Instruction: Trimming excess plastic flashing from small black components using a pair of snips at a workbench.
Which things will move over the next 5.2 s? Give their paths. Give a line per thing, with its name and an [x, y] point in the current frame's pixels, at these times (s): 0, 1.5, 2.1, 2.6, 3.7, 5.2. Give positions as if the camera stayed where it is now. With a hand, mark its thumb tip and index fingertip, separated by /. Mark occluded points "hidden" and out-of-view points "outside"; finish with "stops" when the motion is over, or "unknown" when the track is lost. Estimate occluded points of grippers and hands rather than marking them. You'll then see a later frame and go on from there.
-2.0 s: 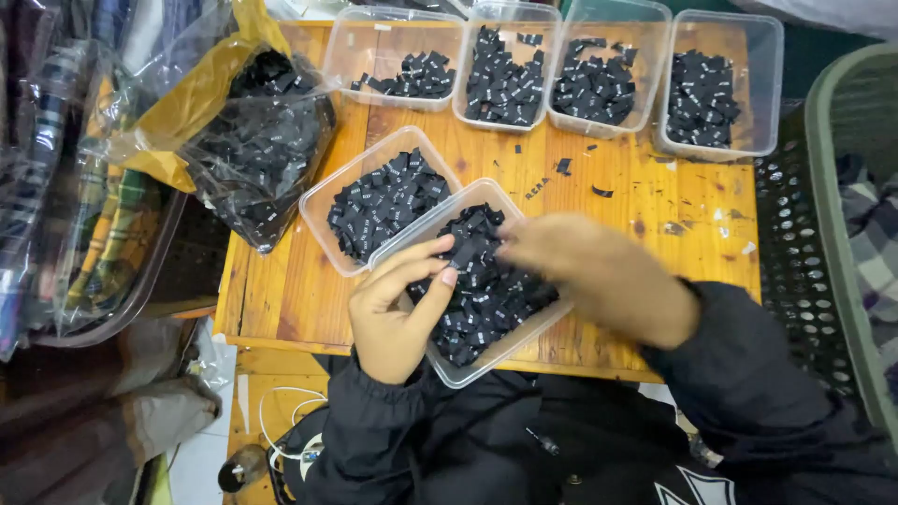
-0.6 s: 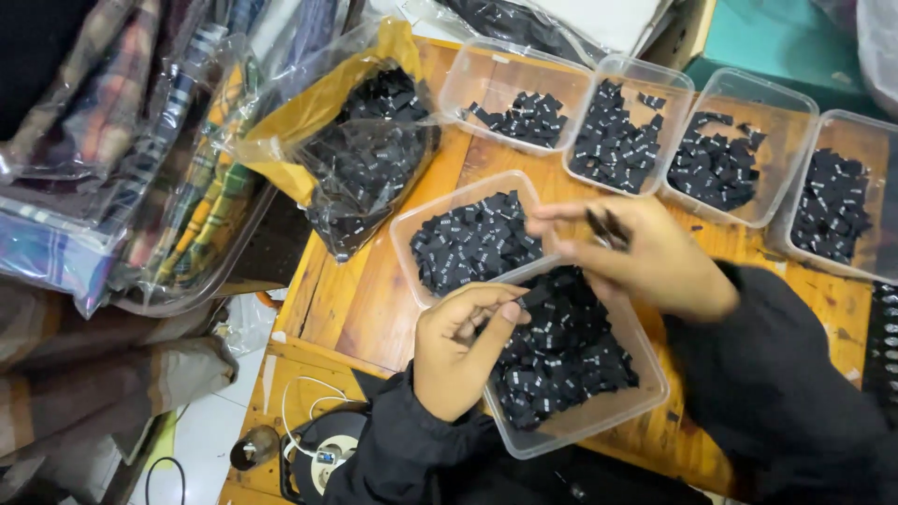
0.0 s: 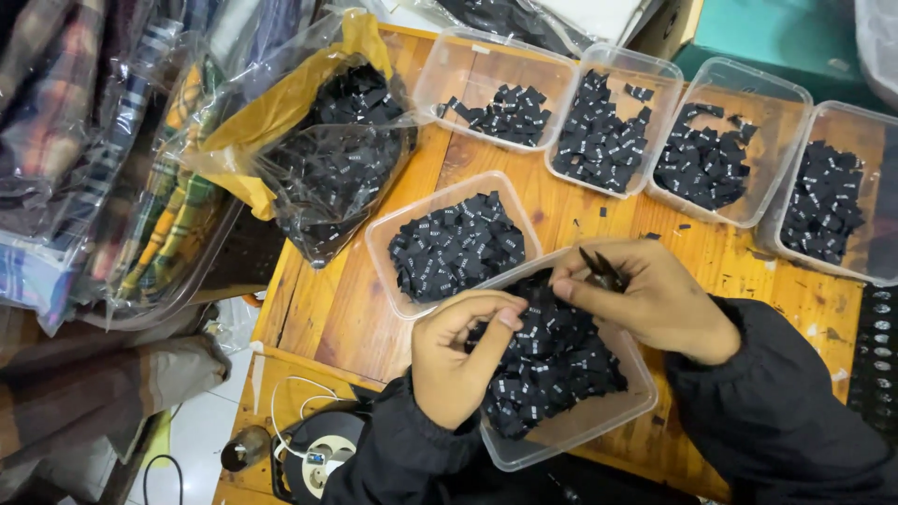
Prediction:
black thread snips: [603, 271] [540, 322] [591, 308] [562, 303] [558, 311] [582, 284]
small black label piece: hidden hidden [544, 318] [525, 300] [530, 290] [527, 302]
left hand: [513, 311]/[522, 317] [490, 275]/[499, 287] [535, 322]/[533, 316] [523, 314]/[517, 299] [529, 301]/[518, 279] [539, 317]/[519, 274]
right hand: [556, 288]/[548, 289] [559, 300]/[546, 303] [552, 317]/[551, 322] [569, 280]/[530, 317] [557, 282]/[548, 322] [549, 295]/[544, 298]

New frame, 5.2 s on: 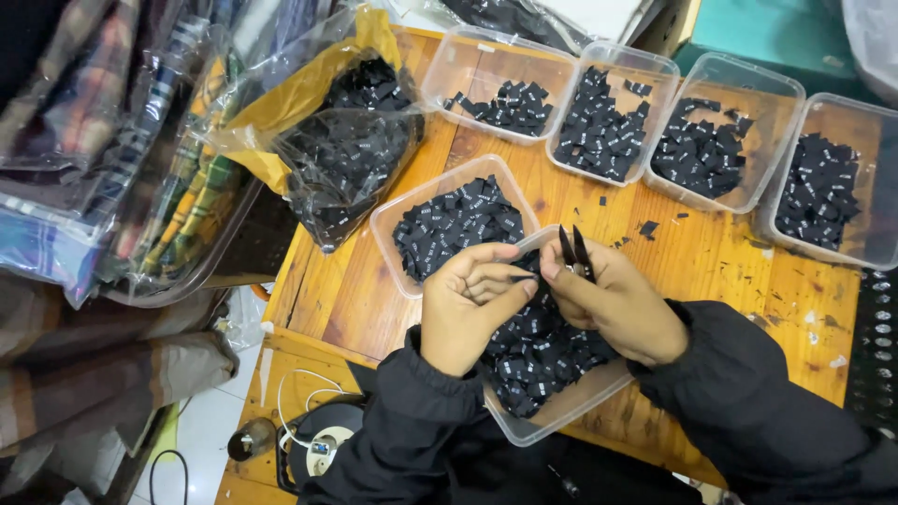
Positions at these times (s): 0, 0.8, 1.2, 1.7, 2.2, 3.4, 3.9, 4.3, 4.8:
black thread snips: [577, 258] [573, 255] [566, 264] [577, 252] [560, 296] [551, 294] [552, 294] [551, 293] [565, 272]
left hand: [536, 290]/[517, 251] [539, 281]/[534, 266] [529, 287]/[526, 280] [536, 285]/[532, 277] [523, 281]/[518, 276] [527, 287]/[524, 280] [528, 294]/[525, 284] [528, 295]/[525, 285] [520, 282]/[525, 277]
right hand: [545, 269]/[540, 272] [544, 267]/[547, 278] [537, 284]/[536, 287] [548, 268]/[545, 273] [549, 267]/[525, 299] [539, 264]/[551, 310] [539, 263]/[548, 311] [538, 266]/[552, 311] [570, 242]/[545, 290]

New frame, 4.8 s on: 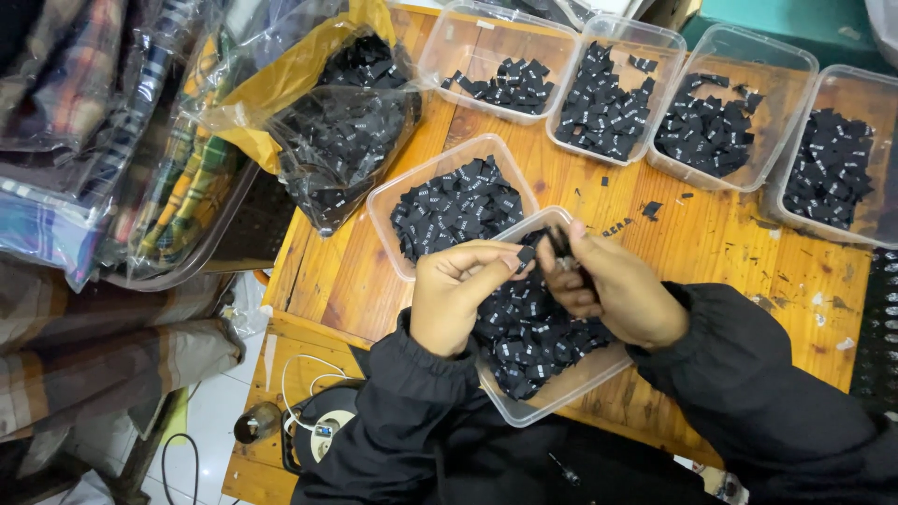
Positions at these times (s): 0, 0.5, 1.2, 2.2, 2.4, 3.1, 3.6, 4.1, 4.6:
black thread snips: [563, 251] [581, 248] [566, 272] [568, 274] [564, 278] [544, 289] [539, 288] [558, 279] [529, 292]
black smartphone: hidden hidden hidden [361, 337] [354, 334] [296, 333] [293, 334] [296, 329] [311, 353]
left hand: [516, 262]/[521, 256] [506, 268]/[505, 257] [314, 211]/[321, 220] [390, 340]/[346, 355] [384, 333]/[341, 354] [339, 300]/[313, 315] [323, 283]/[303, 290] [307, 281]/[294, 281] [216, 323]/[232, 328]
right hand: [568, 220]/[542, 270] [542, 252]/[542, 257] [528, 278]/[538, 289] [531, 279]/[540, 290] [528, 283]/[538, 296] [511, 297]/[520, 309] [505, 297]/[519, 311] [520, 288]/[530, 299] [529, 311]/[509, 292]

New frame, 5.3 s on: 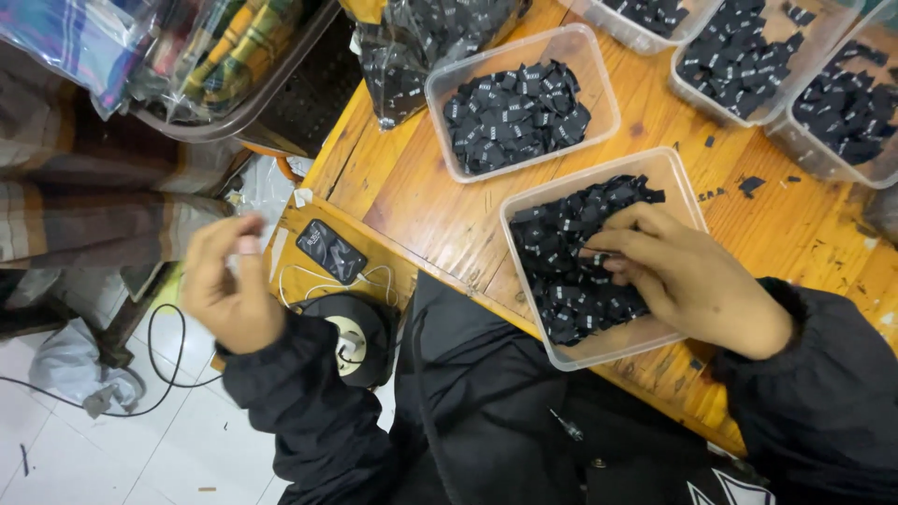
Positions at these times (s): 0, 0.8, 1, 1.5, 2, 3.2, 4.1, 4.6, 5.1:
black thread snips: [606, 257] [752, 205] [745, 199] [742, 211] [686, 229] [694, 227] [700, 229] [687, 219] [683, 223]
left hand: [248, 236]/[257, 221] [608, 264]/[630, 250] [606, 307]/[617, 259] [618, 254]/[616, 257] [616, 240]/[627, 243] [628, 245]/[617, 237] [618, 246]/[624, 231] [579, 235]/[598, 228] [572, 244]/[570, 246]
right hand: [633, 262]/[587, 248] [748, 197]/[714, 205] [737, 195]/[703, 201] [706, 219]/[688, 217] [650, 244]/[649, 247] [644, 257]/[651, 247] [650, 249]/[648, 238] [652, 234]/[651, 241] [646, 239]/[643, 240]

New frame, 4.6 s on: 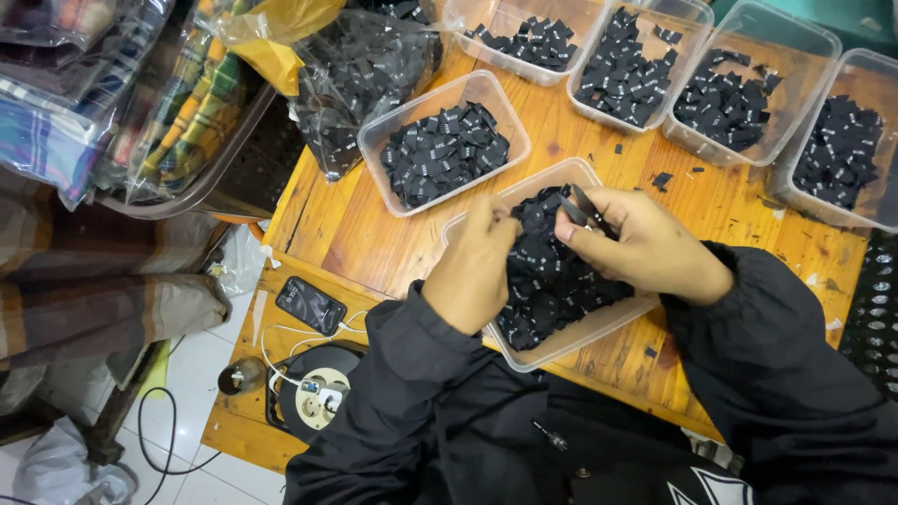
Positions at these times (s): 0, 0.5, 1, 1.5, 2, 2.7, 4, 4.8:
black thread snips: [585, 213] [582, 217] [580, 232] [598, 212] [567, 230] [558, 244] [584, 221] [597, 200]
small black label piece: hidden hidden [538, 251] [553, 227] [531, 218] [536, 225] [546, 236] [547, 229]
left hand: [505, 244]/[519, 235] [506, 254]/[506, 257] [535, 260]/[532, 257] [545, 245]/[539, 211] [525, 221]/[528, 212] [529, 224]/[534, 218] [538, 228]/[535, 212] [535, 226]/[529, 220]
right hand: [560, 232]/[561, 238] [556, 236]/[554, 238] [543, 244]/[538, 242] [565, 235]/[566, 232] [580, 205]/[553, 252] [559, 231]/[555, 270] [541, 261]/[540, 231] [568, 212]/[559, 216]

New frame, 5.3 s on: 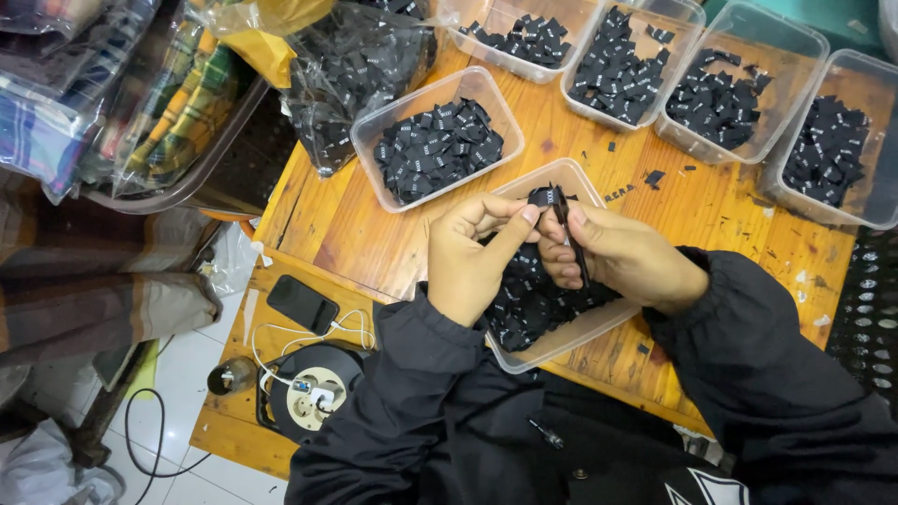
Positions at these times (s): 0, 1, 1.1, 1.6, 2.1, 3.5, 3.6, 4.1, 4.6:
black thread snips: [570, 230] [569, 225] [568, 225] [568, 222] [593, 195] [581, 205] [585, 198] [617, 189] [594, 205]
left hand: [534, 208]/[532, 202] [545, 216]/[538, 210] [546, 215]/[539, 209] [544, 216]/[540, 210] [549, 223]/[541, 211] [456, 143]/[444, 146] [489, 181]/[489, 180] [528, 267]/[532, 253] [530, 235]/[527, 231]
right hand: [566, 209]/[550, 243] [568, 210]/[558, 246] [570, 209]/[560, 246] [570, 210]/[560, 247] [562, 209]/[559, 212] [557, 219]/[548, 225] [564, 209]/[551, 221] [609, 166]/[579, 184] [553, 237]/[546, 214]

